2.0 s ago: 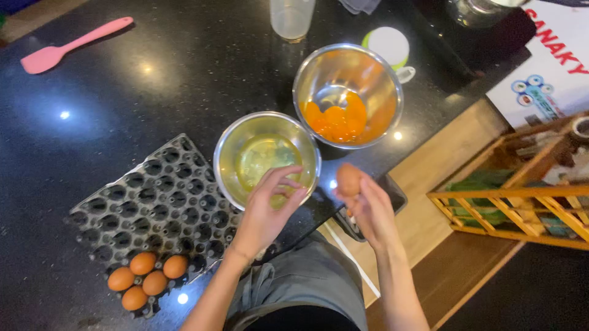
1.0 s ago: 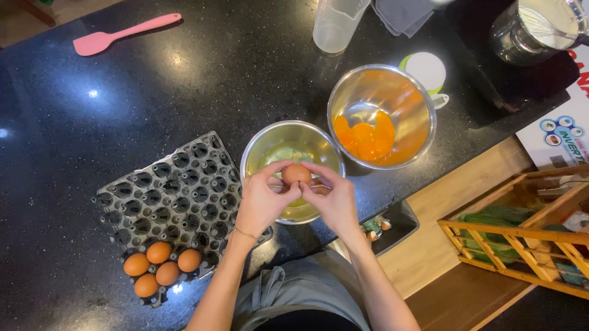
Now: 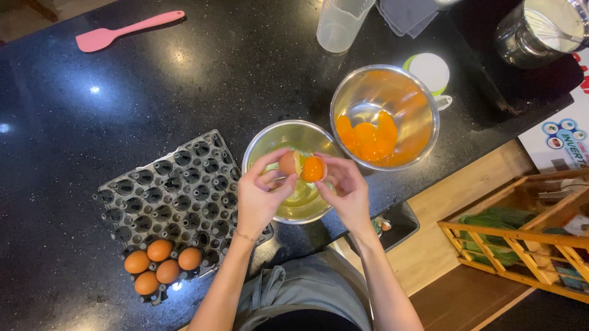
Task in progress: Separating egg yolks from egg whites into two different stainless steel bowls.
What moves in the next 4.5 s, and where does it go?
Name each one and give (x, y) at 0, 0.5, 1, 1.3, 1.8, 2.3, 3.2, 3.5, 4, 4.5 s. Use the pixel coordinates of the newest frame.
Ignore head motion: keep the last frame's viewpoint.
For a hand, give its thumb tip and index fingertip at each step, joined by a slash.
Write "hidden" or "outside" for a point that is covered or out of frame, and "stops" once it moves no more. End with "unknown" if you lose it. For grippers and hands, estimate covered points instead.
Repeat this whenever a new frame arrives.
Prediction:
brown egg: (303, 166) (297, 165) (305, 164) (300, 166) (290, 164) (298, 166) (294, 164) (298, 164) stops
left hand: (296, 180)/(289, 151) (282, 180)/(272, 150) (302, 182)/(290, 153) (304, 183)/(290, 155) (293, 183)/(278, 151) (294, 184)/(284, 153) (281, 180)/(266, 154) (294, 181)/(281, 153) (293, 183)/(278, 154) (285, 184)/(273, 150)
right hand: (316, 185)/(324, 159) (321, 181)/(330, 154) (316, 180)/(323, 153) (317, 183)/(315, 159) (323, 193)/(317, 172) (311, 179)/(316, 152) (316, 179)/(324, 150) (312, 180)/(317, 151) (316, 185)/(322, 159) (318, 181)/(328, 152)

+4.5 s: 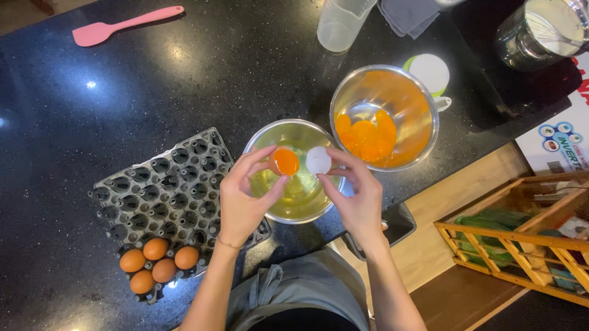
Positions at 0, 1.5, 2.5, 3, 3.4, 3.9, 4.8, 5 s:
brown egg: (301, 161) (307, 171) (341, 147) (291, 196) (401, 135) (346, 175) hidden hidden
brown egg: (187, 257) (187, 257) (187, 257) (187, 257) (187, 257) (187, 257) (221, 218) (301, 204)
left hand: (286, 182)/(275, 147) (297, 208)/(299, 177) (295, 215)/(285, 197) (294, 211)/(289, 188) (294, 190)/(289, 167) (286, 204)/(265, 167) (239, 221)/(208, 207) (303, 218)/(288, 194)
right hand: (319, 180)/(330, 150) (319, 179)/(325, 151) (344, 166)/(353, 136) (378, 144)/(388, 125) (400, 142)/(412, 128) (359, 183)/(354, 164) (310, 205)/(296, 196) (301, 216)/(296, 190)

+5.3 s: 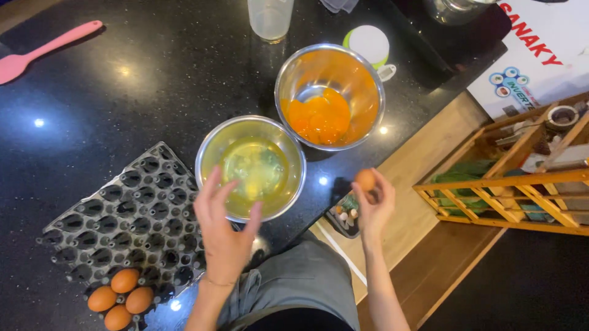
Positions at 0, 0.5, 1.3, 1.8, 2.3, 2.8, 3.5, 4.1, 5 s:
brown egg: (365, 180) (363, 178) (246, 179) (243, 172) (245, 170) (249, 168) (249, 167) (239, 167) (236, 173)
left hand: (262, 206)/(236, 181) (240, 193)/(231, 176) (250, 189)/(243, 165) (250, 179)/(239, 157) (252, 177)/(239, 155) (254, 179)/(240, 156) (248, 181)/(232, 156) (236, 188)/(217, 160) (248, 189)/(227, 157)
right hand: (354, 185)/(371, 170) (359, 184)/(371, 166) (256, 189)/(257, 166) (254, 181)/(255, 159) (257, 178)/(257, 156) (264, 174)/(264, 154) (271, 177)/(271, 149) (272, 175)/(274, 145) (264, 182)/(255, 160)

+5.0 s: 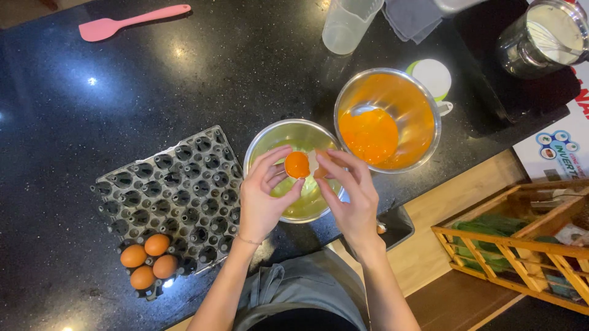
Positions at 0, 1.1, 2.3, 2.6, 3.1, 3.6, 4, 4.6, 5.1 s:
left hand: (302, 184)/(290, 149) (295, 182)/(286, 148) (291, 178)/(284, 142) (302, 180)/(296, 144) (302, 181)/(293, 143) (303, 180)/(293, 142) (294, 178)/(286, 141) (302, 182)/(294, 145) (300, 185)/(290, 145)
right hand: (320, 181)/(321, 157) (312, 179)/(319, 150) (324, 176)/(331, 145) (319, 178)/(326, 145) (323, 180)/(331, 151) (324, 182)/(332, 152) (323, 181)/(327, 155) (318, 182)/(324, 152) (321, 180)/(329, 150)

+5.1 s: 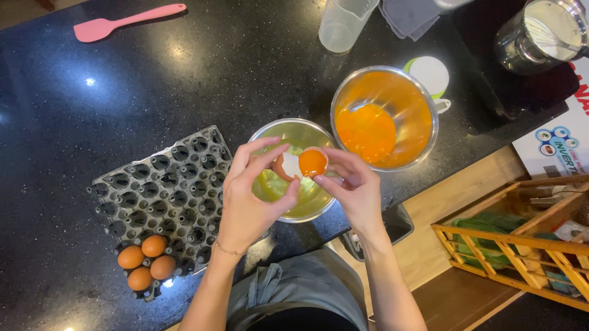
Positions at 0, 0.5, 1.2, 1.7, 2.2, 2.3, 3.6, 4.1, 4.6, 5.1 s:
brown egg: (301, 164) (310, 169) (316, 175) (383, 123) (402, 123) (355, 144) hidden hidden hidden hidden
brown egg: (154, 246) (154, 246) (154, 246) (154, 246) (154, 246) (154, 246) (156, 239) (269, 202) (398, 205) (396, 199)
left hand: (296, 186)/(285, 146) (287, 210)/(299, 174) (299, 220)/(310, 193) (291, 216)/(286, 208) (292, 190)/(286, 163) (293, 187)/(284, 159) (150, 258)/(146, 229) (267, 217)/(253, 189) (314, 200)/(304, 169) (300, 195)/(295, 170)
right hand: (317, 181)/(325, 150) (326, 175)/(333, 140) (332, 176)/(335, 145) (382, 138)/(393, 114) (397, 134)/(410, 118) (359, 156)/(366, 137) (441, 206)/(449, 200) (288, 205)/(266, 201) (382, 208)/(400, 200) (387, 203)/(403, 196)

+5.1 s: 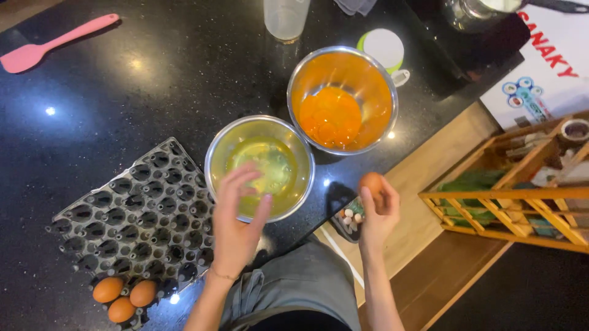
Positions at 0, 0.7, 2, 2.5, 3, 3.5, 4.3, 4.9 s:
brown egg: (371, 184) (260, 182) (251, 179) (253, 178) (260, 171) (253, 169) (250, 169) (241, 171)
left hand: (268, 198)/(258, 174) (267, 198)/(265, 168) (265, 186)/(251, 165) (265, 184)/(251, 161) (262, 180)/(254, 158) (247, 184)/(235, 159) (262, 186)/(243, 156) (246, 186)/(227, 157)
right hand: (366, 189)/(381, 179) (274, 194)/(271, 168) (271, 187)/(265, 163) (271, 184)/(267, 161) (282, 178)/(280, 155) (290, 172)/(287, 150) (275, 181)/(277, 153) (288, 185)/(280, 159)

